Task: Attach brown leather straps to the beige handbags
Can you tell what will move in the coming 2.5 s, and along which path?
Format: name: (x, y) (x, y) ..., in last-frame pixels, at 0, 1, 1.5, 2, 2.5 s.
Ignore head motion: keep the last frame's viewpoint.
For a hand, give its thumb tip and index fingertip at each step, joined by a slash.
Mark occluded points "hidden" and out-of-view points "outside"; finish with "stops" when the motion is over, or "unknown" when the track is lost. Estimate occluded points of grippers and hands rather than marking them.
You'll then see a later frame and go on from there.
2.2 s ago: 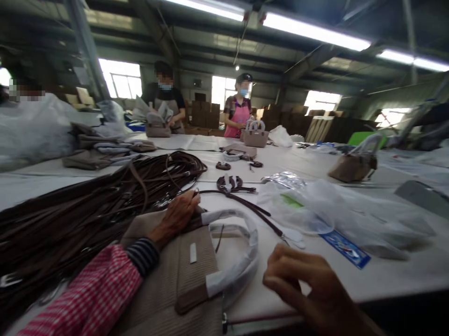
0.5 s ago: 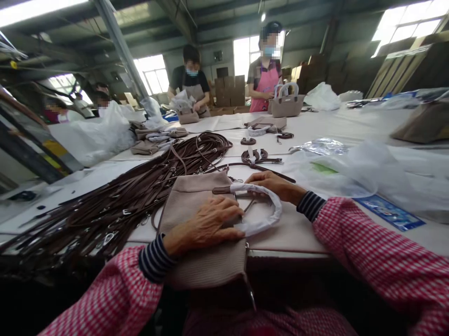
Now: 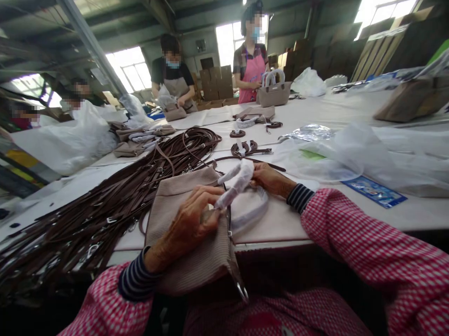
beige handbag with wrapped handles: (193, 229) (186, 223) (183, 211) (218, 89) (223, 113)
left hand: (218, 208)/(223, 208) (178, 211)/(177, 206) (152, 215)/(154, 208) (151, 158)/(152, 155) (151, 182)/(150, 176)
right hand: (242, 177)/(240, 175) (244, 198)/(238, 196) (219, 198)/(224, 196) (239, 89)/(239, 97) (183, 160)/(187, 161)

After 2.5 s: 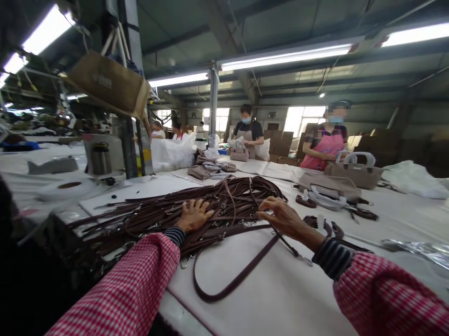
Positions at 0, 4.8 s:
left hand: (211, 213)/(210, 206) (237, 174)/(217, 196)
right hand: (257, 213)/(258, 214) (243, 212)/(243, 211)

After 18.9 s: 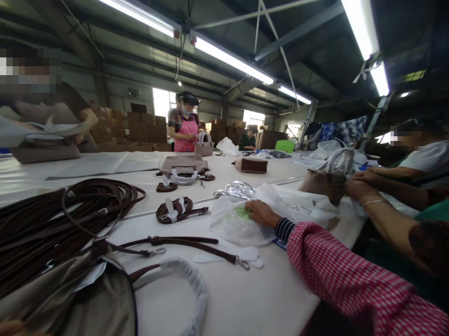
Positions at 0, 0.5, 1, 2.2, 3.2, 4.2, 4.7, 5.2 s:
small green sticker: hidden (248, 206) (233, 205) hidden hidden hidden hidden hidden
right hand: (253, 213)/(246, 209) (255, 211)/(249, 212) (231, 203)/(233, 204) outside outside (91, 302)/(96, 290) (92, 309)/(97, 302) (87, 306)/(88, 307)

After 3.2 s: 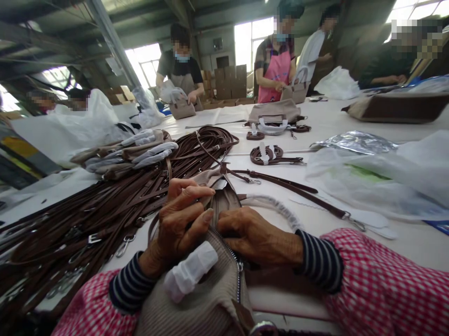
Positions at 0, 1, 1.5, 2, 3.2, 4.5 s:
beige handbag with wrapped handles: (203, 261) (207, 209) (209, 216) (203, 232) (204, 231) (204, 236)
white paper strip: hidden hidden hidden hidden (308, 182) (307, 244)
left hand: (206, 208)/(205, 223) (211, 204)/(219, 212) (215, 194)/(228, 196) unknown
right hand: (217, 244)/(216, 250) (220, 195)/(221, 191) (221, 199)/(223, 197) (220, 196)/(221, 196) (313, 185)/(314, 187) (289, 161)/(289, 163)

